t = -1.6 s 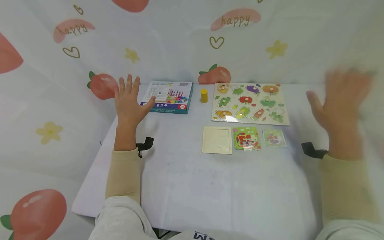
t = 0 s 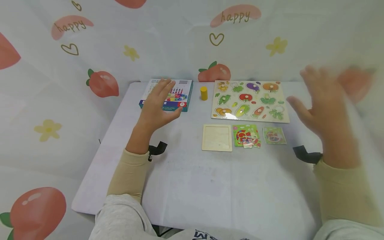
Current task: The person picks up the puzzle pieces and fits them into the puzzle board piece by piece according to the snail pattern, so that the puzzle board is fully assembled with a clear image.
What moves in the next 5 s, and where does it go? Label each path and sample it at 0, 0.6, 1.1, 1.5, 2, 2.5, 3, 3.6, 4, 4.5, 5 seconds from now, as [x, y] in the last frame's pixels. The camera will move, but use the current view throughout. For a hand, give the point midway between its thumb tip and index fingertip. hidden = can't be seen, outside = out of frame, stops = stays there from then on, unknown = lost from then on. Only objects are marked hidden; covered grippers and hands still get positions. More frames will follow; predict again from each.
left hand: [176, 95] [181, 99] [186, 104] [191, 107] [195, 112] [199, 120] [202, 130] [204, 138] stops
right hand: [296, 83] [280, 92] [268, 98] [258, 103] [247, 112] [240, 121] [237, 127] stops

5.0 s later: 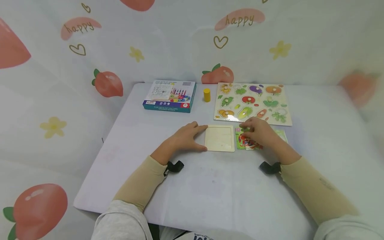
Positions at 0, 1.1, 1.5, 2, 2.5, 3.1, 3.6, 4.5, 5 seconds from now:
green puzzle piece with pink flower: [239, 131] [248, 121] [246, 118] [228, 121] [216, 125] [213, 126] [211, 131] stops
right hand: [240, 130] [249, 121] [248, 120] [229, 121] [218, 124] [213, 126] [211, 130] stops

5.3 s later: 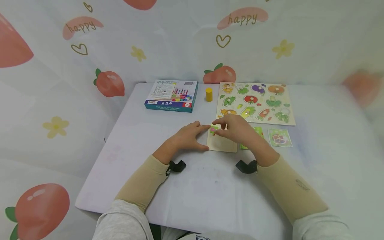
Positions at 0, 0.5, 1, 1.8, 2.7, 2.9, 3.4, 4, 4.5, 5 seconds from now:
right hand: [212, 129] [219, 125] [233, 117] [252, 109] [255, 119] [252, 123] [249, 130] stops

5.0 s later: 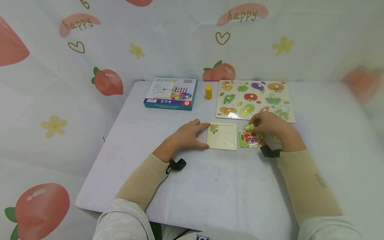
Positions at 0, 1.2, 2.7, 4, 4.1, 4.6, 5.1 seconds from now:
green edge puzzle piece with red patch: [248, 127] [260, 116] [233, 113] [220, 126] stops
right hand: [249, 130] [261, 117] [233, 114] [220, 128] stops

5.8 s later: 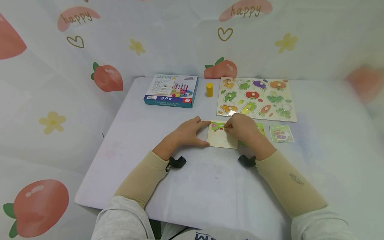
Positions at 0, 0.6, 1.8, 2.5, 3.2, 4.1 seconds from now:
right hand: [224, 130] [221, 130] [225, 124] [241, 115] [263, 114] [262, 127]

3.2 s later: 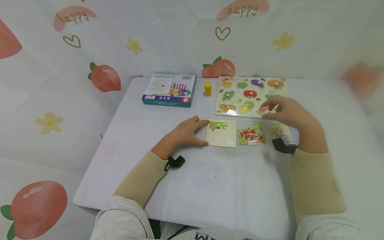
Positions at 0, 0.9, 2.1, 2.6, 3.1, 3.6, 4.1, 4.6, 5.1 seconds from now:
green corner puzzle piece: [257, 125] [257, 125] [257, 125] [259, 124] [260, 123] [259, 124] [259, 124] [260, 122] [261, 118]
right hand: [261, 113] [260, 126] [258, 126] [259, 125] [259, 122] [258, 126] [259, 126] [260, 129] [259, 122]

